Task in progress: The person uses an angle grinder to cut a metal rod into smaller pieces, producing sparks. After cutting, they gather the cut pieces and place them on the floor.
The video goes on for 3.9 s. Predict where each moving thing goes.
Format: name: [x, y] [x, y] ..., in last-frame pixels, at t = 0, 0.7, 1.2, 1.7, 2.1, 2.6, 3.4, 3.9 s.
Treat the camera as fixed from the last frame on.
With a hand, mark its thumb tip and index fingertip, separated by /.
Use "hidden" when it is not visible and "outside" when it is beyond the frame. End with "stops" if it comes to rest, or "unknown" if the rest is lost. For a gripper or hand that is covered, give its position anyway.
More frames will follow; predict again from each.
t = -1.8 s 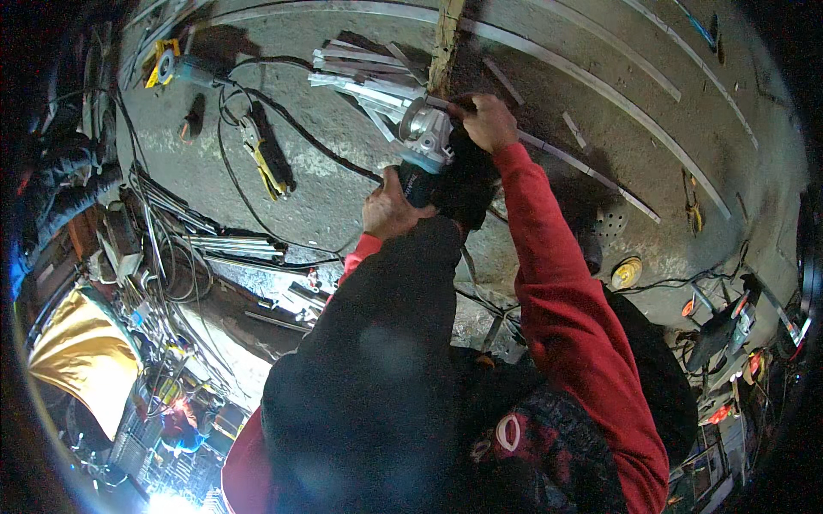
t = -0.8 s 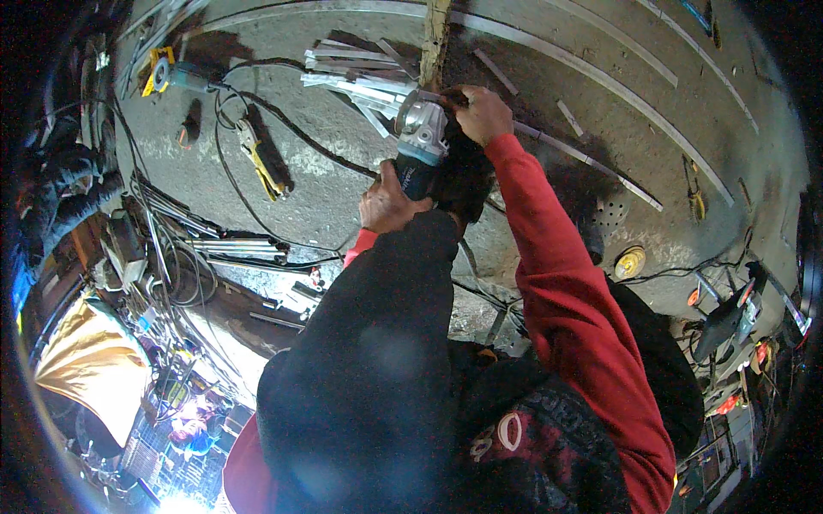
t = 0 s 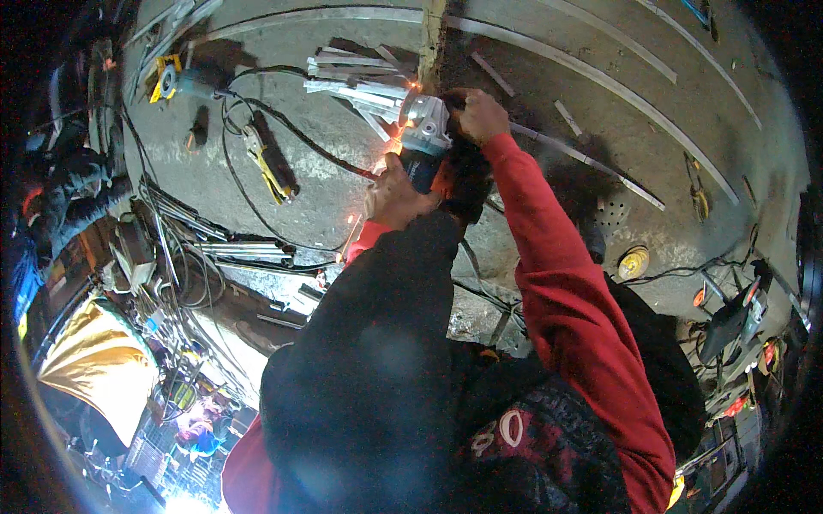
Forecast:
blue and silver angle grinder: [423, 143] [421, 144] [421, 142] [422, 142] [405, 152] [410, 150] [419, 147] [421, 147]
left hand: [441, 191]/[395, 162] [435, 199]/[392, 165] [441, 193]/[394, 163] [440, 184]/[393, 152] [421, 201]/[380, 170] [422, 202]/[383, 171] [429, 199]/[389, 168] [430, 197]/[389, 163]
right hand: [451, 109]/[451, 96] [458, 112]/[456, 94] [455, 115]/[456, 91] [460, 112]/[452, 98] [492, 120]/[502, 110] [456, 110]/[462, 97] [447, 103]/[455, 92] [446, 100]/[452, 93]

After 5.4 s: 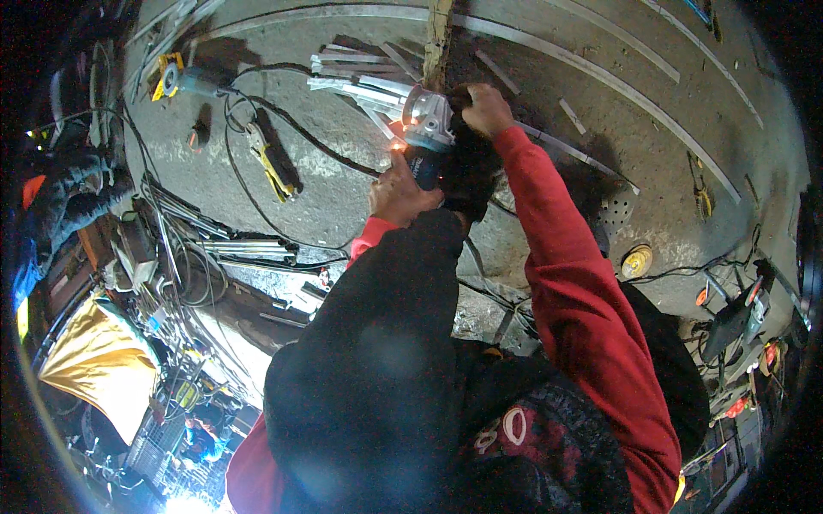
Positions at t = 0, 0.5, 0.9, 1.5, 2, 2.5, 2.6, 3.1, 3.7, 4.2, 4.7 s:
blue and silver angle grinder: [426, 140] [426, 140] [395, 145] [421, 147] [424, 142] stops
flat metal strip: [521, 126] [526, 128] [507, 117] [494, 113] [497, 115] stops
left hand: [446, 187]/[397, 154] [440, 187]/[393, 153] [419, 194]/[376, 172] [433, 199]/[390, 166] [434, 194]/[393, 162] [433, 194]/[392, 164] [435, 193]/[392, 163] [432, 192]/[392, 162] [432, 185]/[392, 152] [430, 186]/[392, 155] [443, 181]/[393, 155]

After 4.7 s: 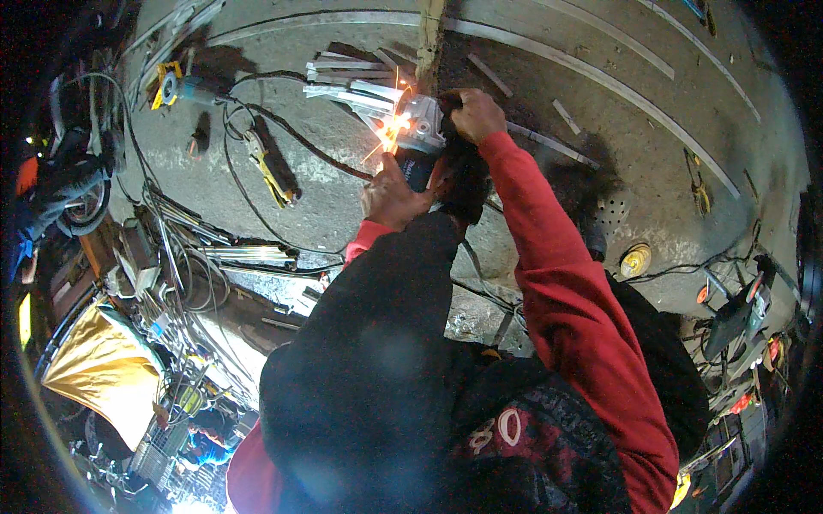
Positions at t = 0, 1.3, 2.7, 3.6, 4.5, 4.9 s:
blue and silver angle grinder: [418, 144] [391, 155] [418, 145] stops
flat metal strip: [496, 121] [465, 107] [467, 109] stops
left hand: [439, 185]/[389, 160] [410, 201]/[367, 177] [430, 198]/[390, 165] [433, 192]/[388, 160] [425, 191]/[391, 161] [427, 197]/[389, 167]

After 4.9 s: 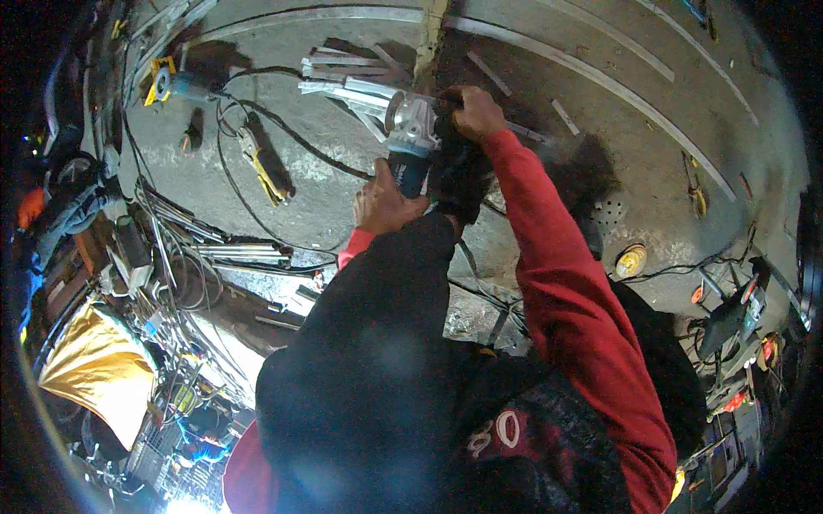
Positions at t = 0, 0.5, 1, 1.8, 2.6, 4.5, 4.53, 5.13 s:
blue and silver angle grinder: [410, 145] [413, 144] [413, 139] [377, 151] [415, 151] [413, 147] stops
flat metal strip: [467, 109] [467, 109] [468, 110] [453, 101] [441, 102] stops
left hand: [424, 196]/[385, 165] [426, 198]/[385, 166] [423, 190]/[385, 158] [398, 196]/[359, 176] [429, 205]/[385, 171] [427, 200]/[383, 162] [427, 200]/[384, 163] [430, 197]/[382, 154]
right hand: [456, 111]/[450, 92] [451, 113]/[451, 89] [455, 111]/[449, 91] [474, 108]/[482, 100] [454, 112]/[462, 101] [447, 112]/[449, 99] stops

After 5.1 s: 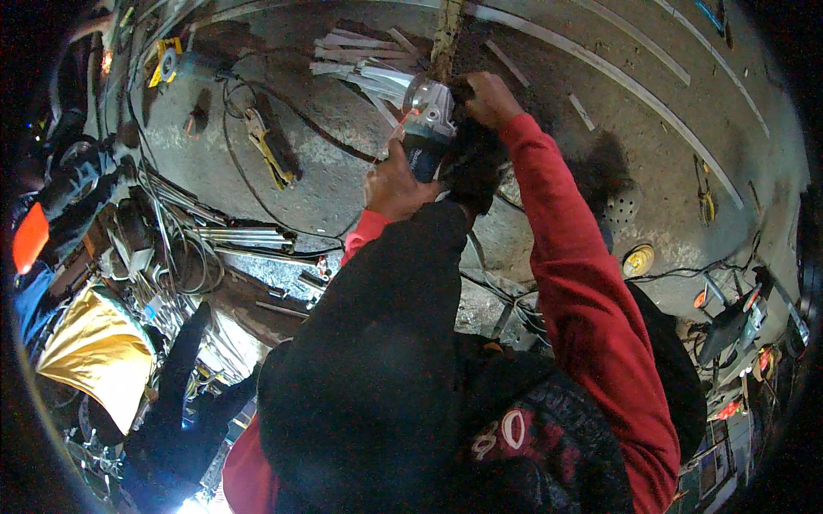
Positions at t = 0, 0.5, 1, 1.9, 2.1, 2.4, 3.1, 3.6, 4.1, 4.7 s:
blue and silver angle grinder: [427, 130] [428, 128] [428, 128] [429, 127] [422, 133] [392, 133] [392, 136] [411, 142] [423, 138] [424, 136]
flat metal strip: [459, 89] [460, 88] [463, 88] [463, 88] [473, 92] [512, 49] [463, 83] [441, 86] stops
left hand: [441, 185]/[394, 140] [439, 177]/[395, 136] [438, 179]/[398, 142] [443, 178]/[400, 141] [437, 182]/[391, 147] [420, 179]/[376, 154] [417, 182]/[372, 160] [422, 190]/[380, 157] [427, 188]/[391, 155] [429, 189]/[394, 158]
right hand: [464, 100]/[459, 87] [459, 101]/[452, 84] [455, 104]/[453, 90] [464, 101]/[459, 83] [467, 88]/[466, 77] [526, 35]/[513, 26] [488, 97]/[491, 84] [459, 96]/[459, 88] [463, 94]/[464, 88] [465, 98]/[468, 90]

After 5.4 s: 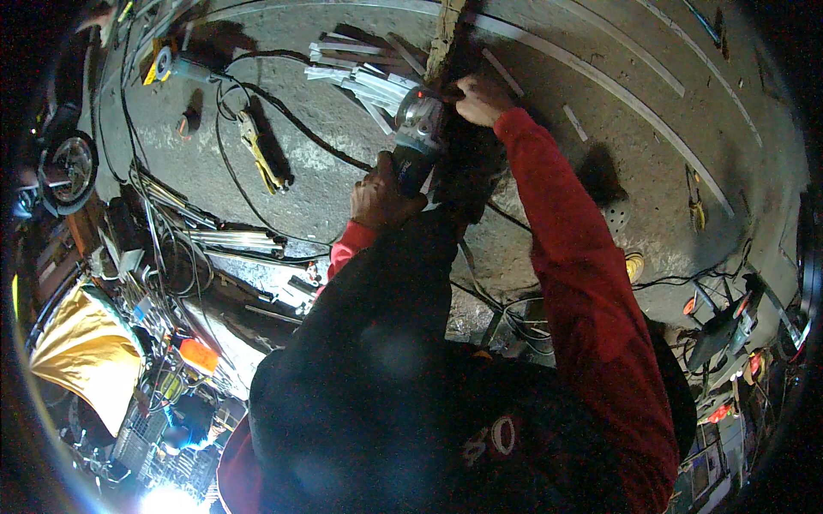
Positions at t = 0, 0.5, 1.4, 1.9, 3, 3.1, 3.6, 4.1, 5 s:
blue and silver angle grinder: [417, 141] [416, 140] [416, 140] [418, 138] [419, 137] [419, 138] [419, 134] [375, 136] [314, 137]
flat metal strip: [438, 94] [437, 93] [439, 93] [442, 93] [443, 94] [443, 94] [444, 94] [493, 69] [493, 69]
left hand: [419, 195]/[390, 162] [422, 192]/[387, 157] [415, 191]/[386, 159] [416, 192]/[386, 158] [425, 189]/[391, 155] [425, 190]/[392, 155] [418, 190]/[392, 155] [402, 183]/[371, 153] [310, 137]/[323, 137]
right hand: [457, 101]/[456, 94] [458, 106]/[460, 100] [454, 102]/[457, 95] [464, 105]/[461, 97] [458, 107]/[463, 100] [458, 106]/[460, 100] [457, 106]/[462, 99] [459, 136]/[461, 92] [377, 218]/[344, 175]

